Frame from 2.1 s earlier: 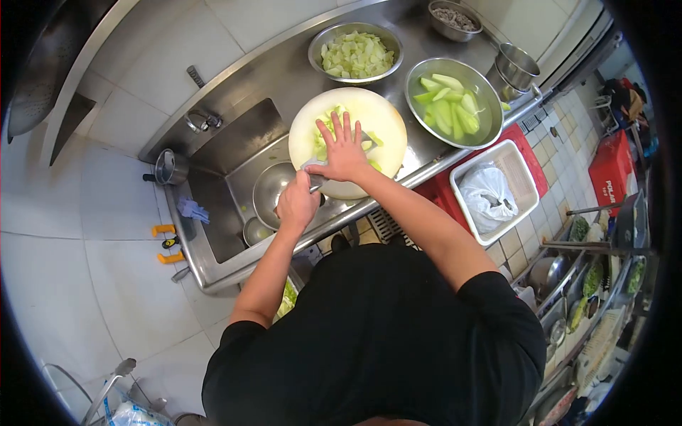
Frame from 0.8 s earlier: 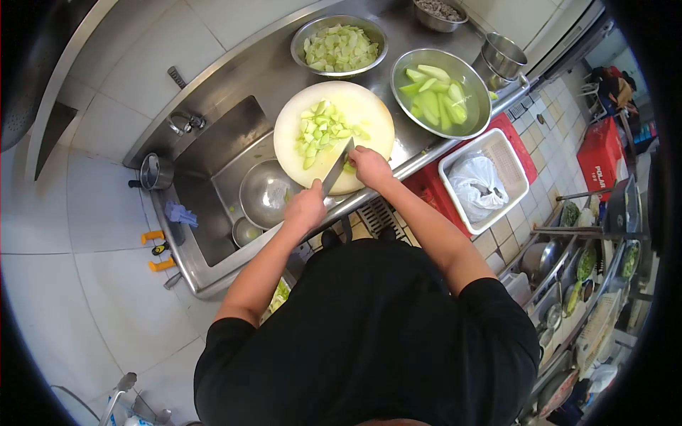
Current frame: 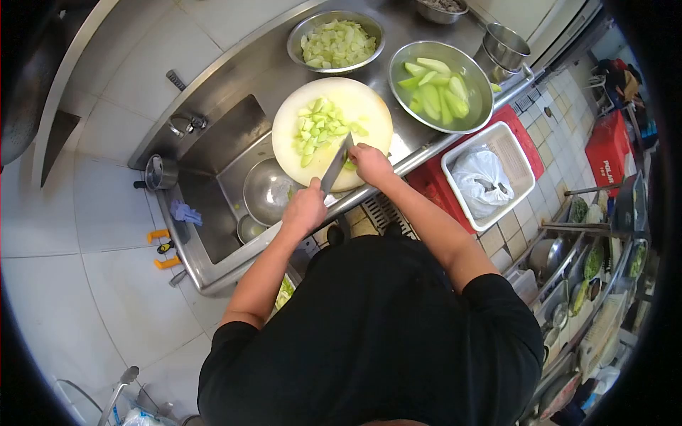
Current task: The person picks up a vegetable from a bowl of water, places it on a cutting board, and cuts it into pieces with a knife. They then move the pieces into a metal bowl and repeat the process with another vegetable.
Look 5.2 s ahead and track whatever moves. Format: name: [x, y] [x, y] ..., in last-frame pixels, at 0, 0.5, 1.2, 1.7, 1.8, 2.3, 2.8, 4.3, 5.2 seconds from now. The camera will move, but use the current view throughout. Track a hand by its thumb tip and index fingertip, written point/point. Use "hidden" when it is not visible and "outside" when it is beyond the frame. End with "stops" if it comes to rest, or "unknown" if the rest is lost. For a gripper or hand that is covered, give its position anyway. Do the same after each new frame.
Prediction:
steel cleaver: [336, 166] [340, 169] [342, 172] [303, 142] [297, 147] [262, 166] [279, 148] [327, 148] [310, 153]
peeled green gourd strip: hidden hidden hidden hidden hidden hidden hidden [450, 66] [345, 143]
left hand: [323, 194]/[316, 190] [328, 198]/[321, 194] [327, 200]/[321, 196] [289, 173]/[290, 160] [284, 180]/[284, 163] [240, 199]/[236, 186] [268, 181]/[267, 181] [310, 174]/[306, 175] [300, 189]/[296, 185]
right hand: [358, 162]/[355, 160] [361, 160]/[359, 159] [363, 164]/[362, 163] [343, 133]/[345, 121] [323, 139]/[341, 107] [326, 114]/[353, 87] [339, 120]/[359, 100] [448, 67]/[456, 74] [357, 152]/[351, 139]

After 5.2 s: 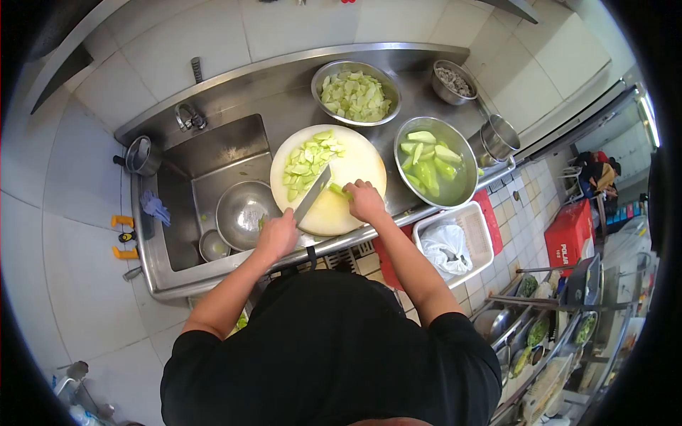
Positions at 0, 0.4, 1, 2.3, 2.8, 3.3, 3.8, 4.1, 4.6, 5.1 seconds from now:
steel cleaver: [312, 194] [313, 198] [319, 201] [327, 203] [329, 204] stops
peeled green gourd strip: [341, 192] [334, 198] [333, 197] [343, 202] stops
left hand: [294, 225]/[290, 220] [292, 229]/[292, 220] [298, 231]/[297, 221] [307, 232]/[305, 223] [305, 237]/[305, 228] [306, 238]/[307, 229] [313, 232]/[310, 226] [317, 232]/[311, 228] [306, 234]/[306, 227] [310, 232]/[307, 226]
right hand: [350, 204]/[347, 190] [346, 202]/[333, 193] [343, 199]/[334, 194] [348, 210]/[343, 197] [354, 213]/[343, 201] stops

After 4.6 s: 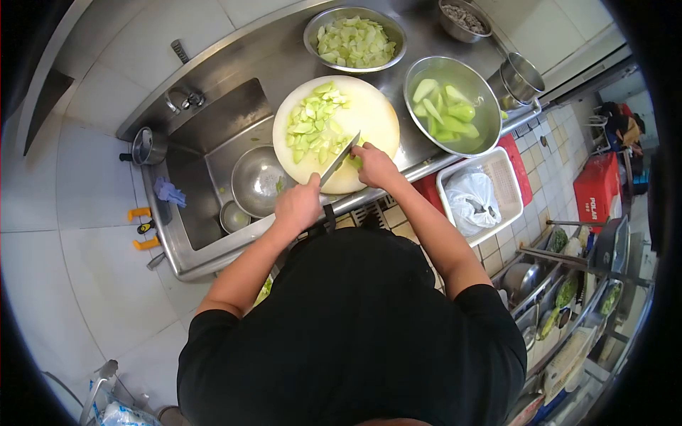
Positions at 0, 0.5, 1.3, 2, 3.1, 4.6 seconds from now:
left hand: [313, 198]/[312, 189] [317, 194]/[314, 189] [319, 197]/[316, 192] [321, 197]/[316, 194] [313, 184]/[307, 181] [318, 196]/[312, 193]
right hand: [364, 171]/[354, 158] [360, 170]/[357, 158] [360, 169]/[361, 160] [364, 170]/[365, 169] [359, 164]/[358, 164] [363, 170]/[361, 170]

